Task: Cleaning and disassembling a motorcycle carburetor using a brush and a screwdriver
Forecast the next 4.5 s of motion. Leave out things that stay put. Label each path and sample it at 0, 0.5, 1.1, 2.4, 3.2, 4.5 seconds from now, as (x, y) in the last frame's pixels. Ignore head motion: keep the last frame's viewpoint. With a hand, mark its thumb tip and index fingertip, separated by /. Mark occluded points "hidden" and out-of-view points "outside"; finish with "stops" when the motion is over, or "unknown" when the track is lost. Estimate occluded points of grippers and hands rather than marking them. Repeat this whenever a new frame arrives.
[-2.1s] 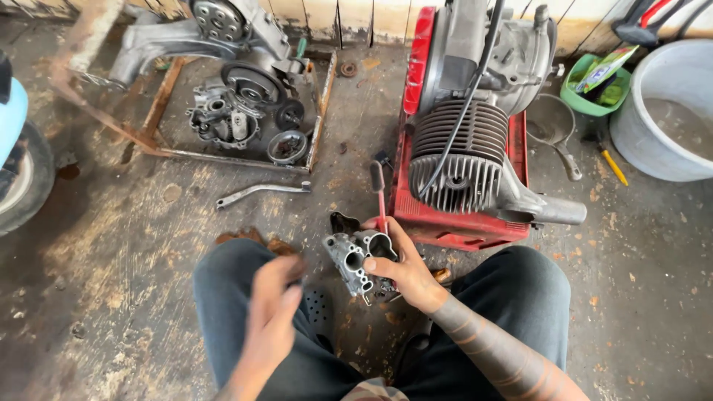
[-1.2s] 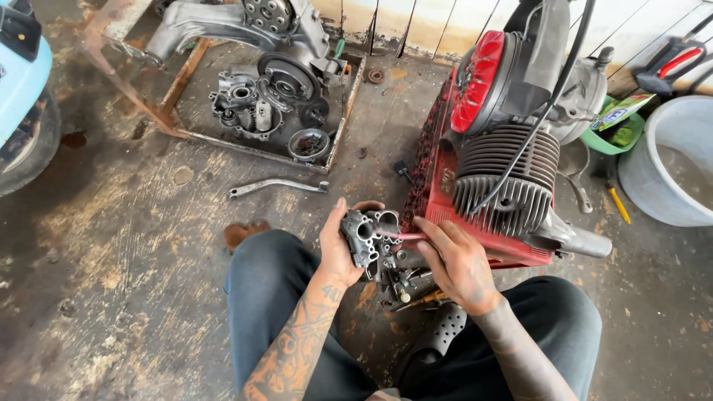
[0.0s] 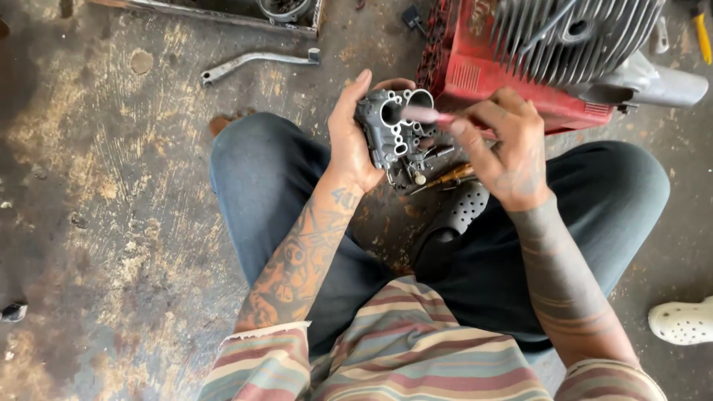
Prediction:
red-handled brush: (443, 119) (440, 126) (439, 124) (427, 134) (423, 142) (440, 139)
right hand: (448, 130)/(458, 130) (444, 134)/(473, 125) (439, 136)/(471, 131) (437, 129)/(464, 127) (427, 140)/(455, 136) (440, 145)/(463, 137)

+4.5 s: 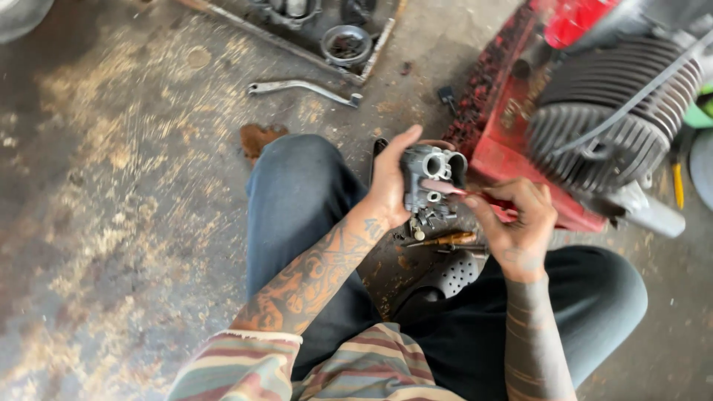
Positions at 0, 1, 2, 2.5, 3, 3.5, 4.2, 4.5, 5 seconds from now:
grey metal carburetor body: (431, 177) (421, 169) (419, 174) (410, 175) (385, 156) (350, 159) (419, 186) (437, 193) (463, 187)
red-handled brush: (466, 195) (461, 185) (466, 182) (462, 190) (438, 199) (397, 251) (422, 250) stops
left hand: (414, 126)/(449, 144) (400, 119)/(432, 134) (408, 132)/(436, 140) (383, 123)/(426, 137) (346, 115)/(390, 120) (321, 117)/(358, 123) (394, 152)/(431, 152) (424, 163)/(447, 161) (471, 225)/(450, 167)
right hand: (464, 200)/(486, 199) (454, 189)/(465, 189) (465, 191)/(482, 192) (460, 200)/(479, 199) (440, 212)/(453, 207) (408, 255)/(412, 250) (460, 193)/(435, 182) (451, 201)/(442, 185) (483, 194)/(473, 190)

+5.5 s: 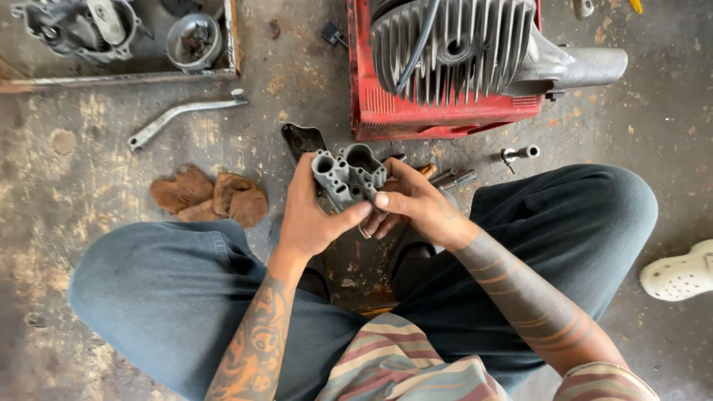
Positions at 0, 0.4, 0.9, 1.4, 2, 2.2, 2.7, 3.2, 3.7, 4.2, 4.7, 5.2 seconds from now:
grey metal carburetor body: (349, 176) (263, 166) (252, 158) (232, 171) (229, 186) (247, 181) (268, 176) (274, 175) (287, 183) stops
amber-handled screwdriver: (427, 172) (427, 172) (427, 172) (429, 181) (346, 305) (321, 400) (324, 384) (324, 372) (319, 395) (285, 364) (297, 377) outside
left hand: (370, 215)/(338, 164) (273, 185)/(260, 149) (253, 168)/(250, 151) (250, 185)/(223, 158) (244, 208)/(209, 162) (265, 202)/(231, 162) (291, 197)/(240, 162) (300, 197)/(242, 159) (310, 205)/(254, 164) (305, 209)/(250, 169) (307, 213)/(257, 168) (305, 208)/(257, 166)
right hand: (380, 190)/(375, 185) (398, 194)/(405, 180) (407, 188)/(411, 184) (417, 184)/(421, 184) (402, 229)/(385, 214) (393, 245)/(387, 256) (398, 244)/(379, 241) (399, 243)/(378, 238) (394, 243)/(392, 265) (383, 247)/(391, 258) (383, 244)/(393, 264) (386, 260)/(353, 238)

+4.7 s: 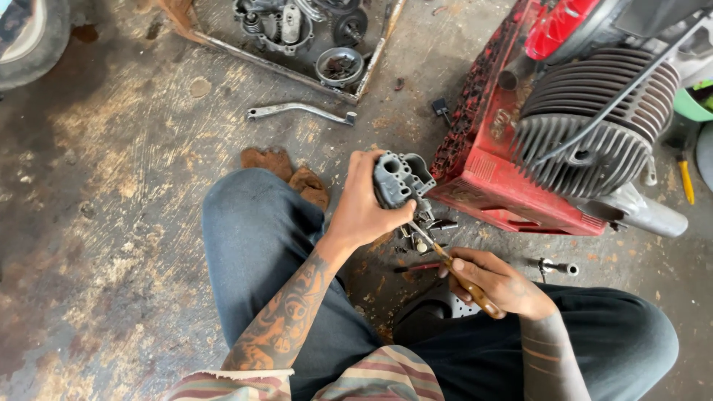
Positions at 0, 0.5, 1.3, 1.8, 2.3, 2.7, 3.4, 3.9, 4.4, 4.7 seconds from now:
amber-handled screwdriver: (456, 268) (458, 279) (454, 271) (440, 253) (454, 273) (463, 278) (456, 290) (450, 260) (458, 260) (457, 276)
right hand: (455, 260)/(453, 281) (456, 271)/(431, 245) (451, 269)/(431, 238) (446, 275)/(434, 240) (459, 268)/(433, 265) (454, 270)/(436, 269) (449, 280)/(436, 286) (451, 283)/(446, 264) (452, 275)/(450, 270) (456, 265)/(440, 279)

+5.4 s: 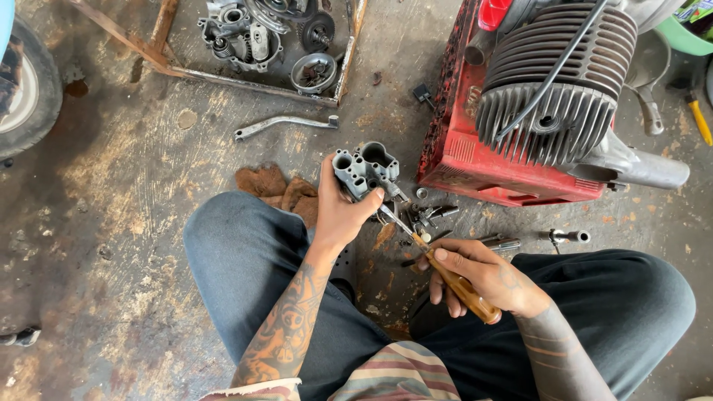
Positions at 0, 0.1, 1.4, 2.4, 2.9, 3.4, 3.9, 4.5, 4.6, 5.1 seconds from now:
amber-handled screwdriver: (439, 264) (441, 264) (441, 249) (439, 260) (446, 274) (442, 279) (440, 277) (436, 273) (441, 273) (443, 273)
right hand: (440, 251)/(430, 271) (440, 250)/(430, 270) (433, 260)/(444, 258) (425, 263)/(444, 286) (440, 258)/(441, 300) (437, 258)/(437, 301) (438, 256)/(442, 296) (440, 260)/(435, 289) stops

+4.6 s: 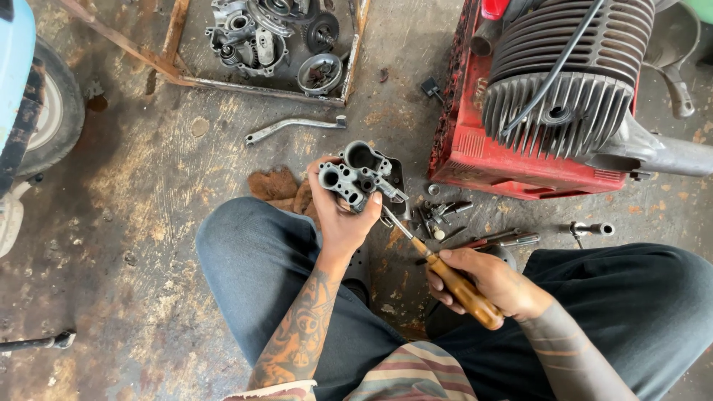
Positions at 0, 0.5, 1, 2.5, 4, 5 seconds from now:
grey metal carburetor body: (355, 175) (355, 176) (362, 178) (365, 170) (369, 105) (345, 104)
amber-handled screwdriver: (441, 267) (443, 268) (438, 252) (552, 221) (606, 32) (536, 118)
left hand: (382, 195)/(342, 165) (378, 198)/(338, 161) (383, 199)/(347, 162) (358, 178)/(366, 162) (374, 112)/(365, 99) (353, 120)/(342, 100)
right hand: (442, 253)/(440, 284) (441, 259)/(437, 280) (449, 266)/(444, 256) (591, 268)/(580, 208) outside (578, 135)/(710, 38)

